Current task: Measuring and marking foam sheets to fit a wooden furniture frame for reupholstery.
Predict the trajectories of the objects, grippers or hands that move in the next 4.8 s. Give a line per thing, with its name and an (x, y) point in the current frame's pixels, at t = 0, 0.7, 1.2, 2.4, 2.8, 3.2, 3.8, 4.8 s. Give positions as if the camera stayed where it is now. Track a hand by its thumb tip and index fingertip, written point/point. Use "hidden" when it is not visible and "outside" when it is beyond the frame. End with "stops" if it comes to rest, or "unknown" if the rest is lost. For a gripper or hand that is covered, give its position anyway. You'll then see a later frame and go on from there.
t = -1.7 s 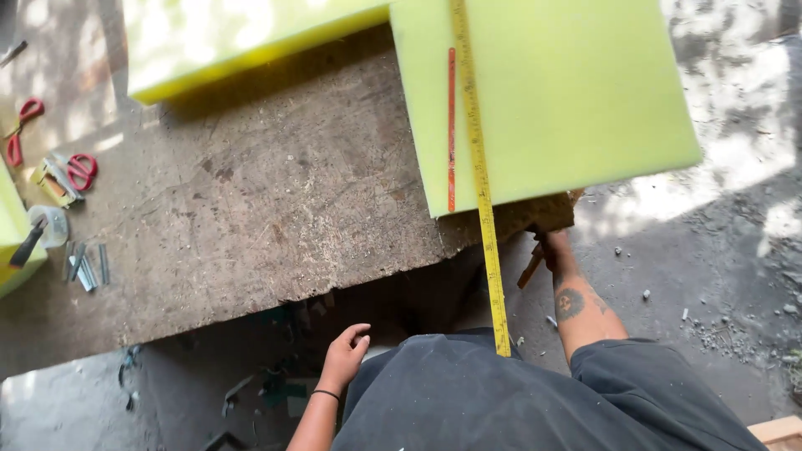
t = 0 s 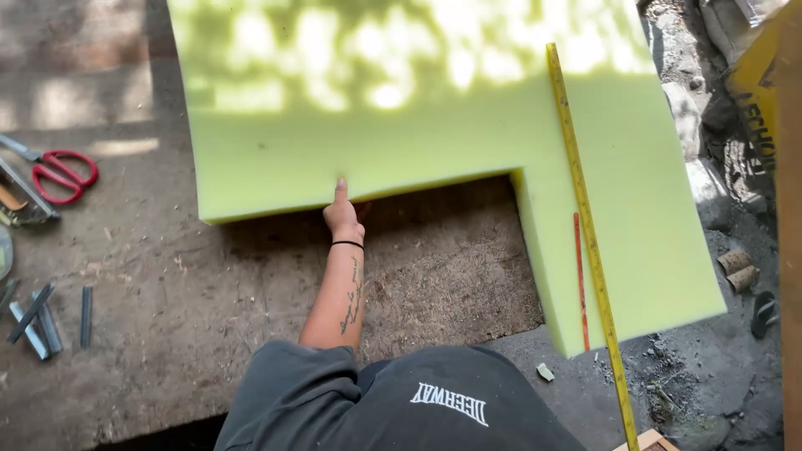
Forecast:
slatted wooden panel: hidden (657, 182) (332, 115) (350, 114) (349, 153) (359, 151) (354, 150) (348, 149)
large yellow-green foam sheet: (439, 100) (536, 142) stops
left hand: (348, 173)/(348, 190) (327, 307)/(326, 306) (215, 289)/(242, 205) (225, 180)/(196, 183) (221, 185)/(206, 180) (228, 168)/(195, 164) (226, 164)/(187, 162) (217, 164)/(180, 157)

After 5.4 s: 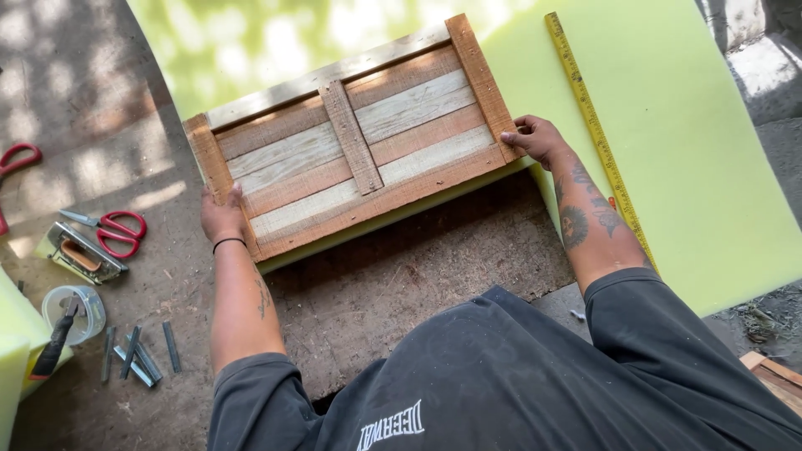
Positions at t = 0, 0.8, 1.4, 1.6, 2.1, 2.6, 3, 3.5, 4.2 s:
orange hacksaw blade: (613, 202) (622, 240) (588, 121) (514, 81) (484, 63) (493, 87) (526, 155) (567, 232) (419, 35)
left hand: (238, 188)/(208, 191) (359, 134)/(326, 123) (358, 129)/(317, 121) (359, 130)/(318, 122) (358, 134)/(318, 123) (357, 134)/(317, 123) (360, 134)/(324, 124) (362, 130)/(326, 123) (372, 130)/(332, 121)
right hand: (495, 137)/(508, 125) (604, 259)/(622, 249) (576, 121)/(579, 104) (507, 70)/(504, 50) (475, 51)/(472, 38) (485, 75)/(480, 66) (513, 136)/(511, 128) (559, 240)/(556, 228) (406, 40)/(389, 39)

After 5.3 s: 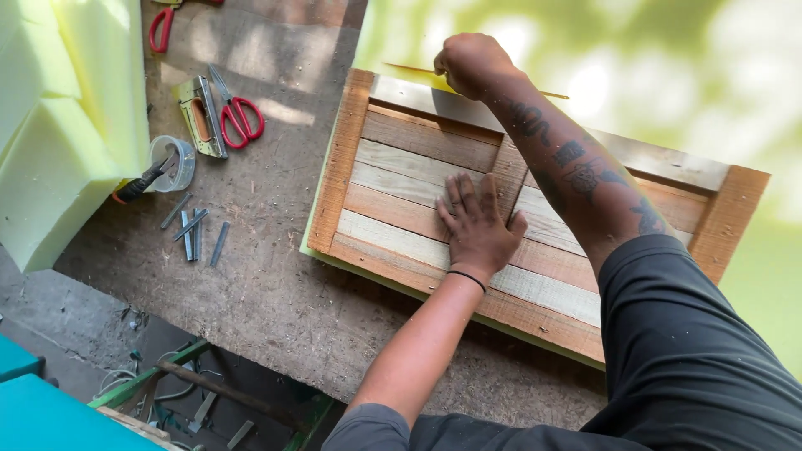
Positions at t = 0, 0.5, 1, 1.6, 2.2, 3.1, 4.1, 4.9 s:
slatted wooden panel: (514, 207) (519, 226) (508, 224) (509, 217) (499, 224) (462, 256) outside (16, 141)
orange hacksaw blade: (476, 81) (562, 106) (696, 140) outside outside (656, 449) (594, 346) (532, 404)
left hand: (521, 215)/(487, 174) (513, 215)/(480, 176) (507, 212)/(476, 174) (506, 209)/(474, 173) (512, 208)/(479, 170) (352, 188)/(335, 172) outside unknown
right hand: (456, 69)/(440, 72) (532, 96)/(516, 98) (648, 129)/(626, 126) (783, 163)/(766, 161) outside (668, 392)/(663, 403) (592, 329)/(610, 292) (509, 428)/(520, 386)

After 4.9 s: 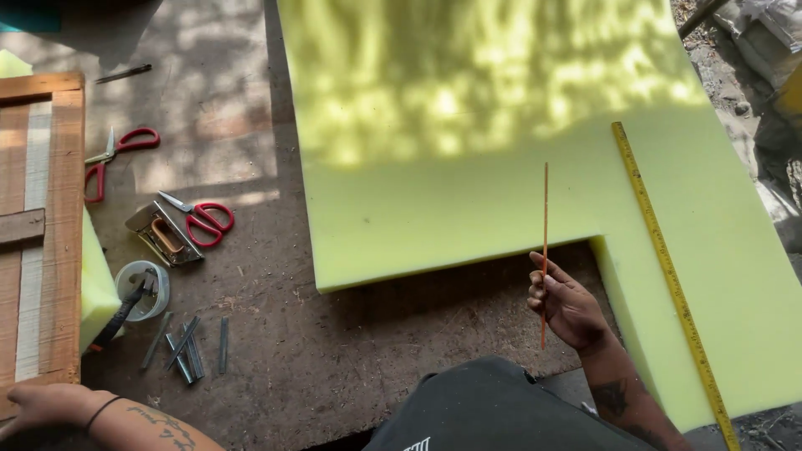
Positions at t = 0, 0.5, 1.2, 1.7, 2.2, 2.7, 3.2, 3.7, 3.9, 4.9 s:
slatted wooden panel: (21, 228) (64, 238) stops
orange hacksaw blade: (545, 256) (566, 288) (564, 166) (560, 169) (566, 182) (572, 185) (569, 186) (602, 276) (605, 319) (377, 132)
right hand: (545, 280)/(531, 255) (571, 312)/(568, 289) (573, 184)/(565, 169) (569, 194)/(562, 170) (574, 195)/(563, 174) (578, 191)/(566, 174) (575, 195)/(564, 179) (606, 280)/(594, 260) (621, 350)/(610, 322) (400, 133)/(390, 130)

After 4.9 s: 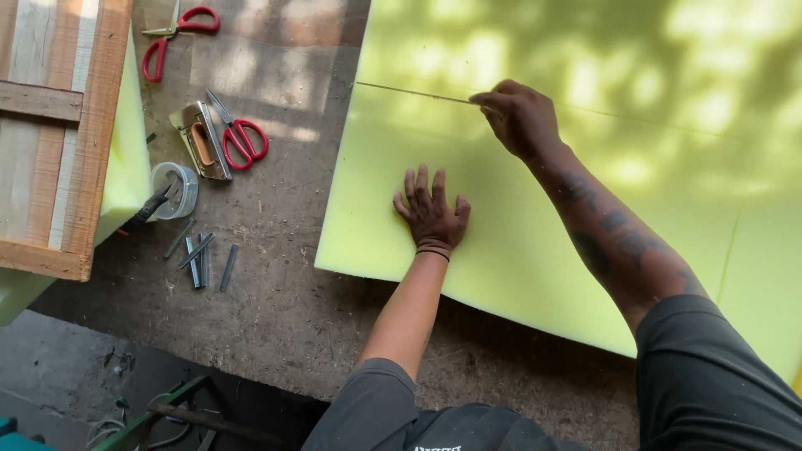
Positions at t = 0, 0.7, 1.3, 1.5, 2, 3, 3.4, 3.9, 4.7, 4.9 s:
orange hacksaw blade: (457, 99) (451, 77) (614, 109) (756, 138) (740, 91) (577, 102) outside outside (760, 236) (758, 229)
rectangular yellow-green foam piece: hidden hidden hidden hidden hidden hidden hidden (502, 204) (494, 193) (483, 208)
left hand: (460, 198)/(441, 172) (459, 192)/(441, 167) (454, 193)/(436, 168) (451, 193)/(434, 169) (457, 194)/(439, 169) (460, 195)/(443, 169) (455, 190)/(437, 166) (450, 191)/(434, 169) (533, 291)/(511, 289) (512, 311)/(494, 291)
right hand: (489, 109)/(477, 103) (471, 83)/(457, 77) (619, 113)/(612, 108) (764, 144)/(747, 136) (717, 98)/(724, 86) (586, 105)/(573, 102) outside outside (723, 246)/(748, 247) (720, 237)/(742, 240)

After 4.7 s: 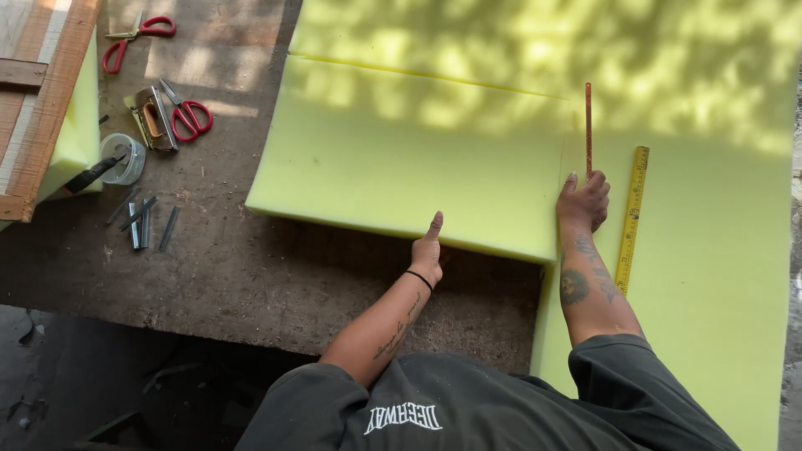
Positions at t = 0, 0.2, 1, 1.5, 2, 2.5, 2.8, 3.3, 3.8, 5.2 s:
slatted wooden panel: (31, 94) (31, 94) (31, 94) (31, 94) outside outside outside (113, 86) (355, 239) (330, 286)
orange hacksaw blade: (589, 157) (590, 155) (575, 209) (586, 214) stops
rectangular yellow-green foam piece: (411, 157) (401, 163) (333, 232) (408, 228) (410, 219) (401, 235) (401, 235) (401, 235) (401, 235) (341, 289)
left hand: (442, 219)/(432, 235) (424, 229)/(413, 226) (368, 312)/(369, 310) (148, 221)/(160, 218) outside outside outside (0, 213)/outside (195, 221)/(215, 197) (214, 212)/(222, 207)
right hand: (575, 175)/(592, 176) (573, 171)/(589, 174) (563, 238)/(578, 218) (503, 316)/(517, 302) (437, 300)/(450, 291) (452, 363)/(458, 352) (451, 373)/(455, 362) (483, 257)/(486, 239) (463, 318)/(466, 306) (420, 402)/(426, 385)

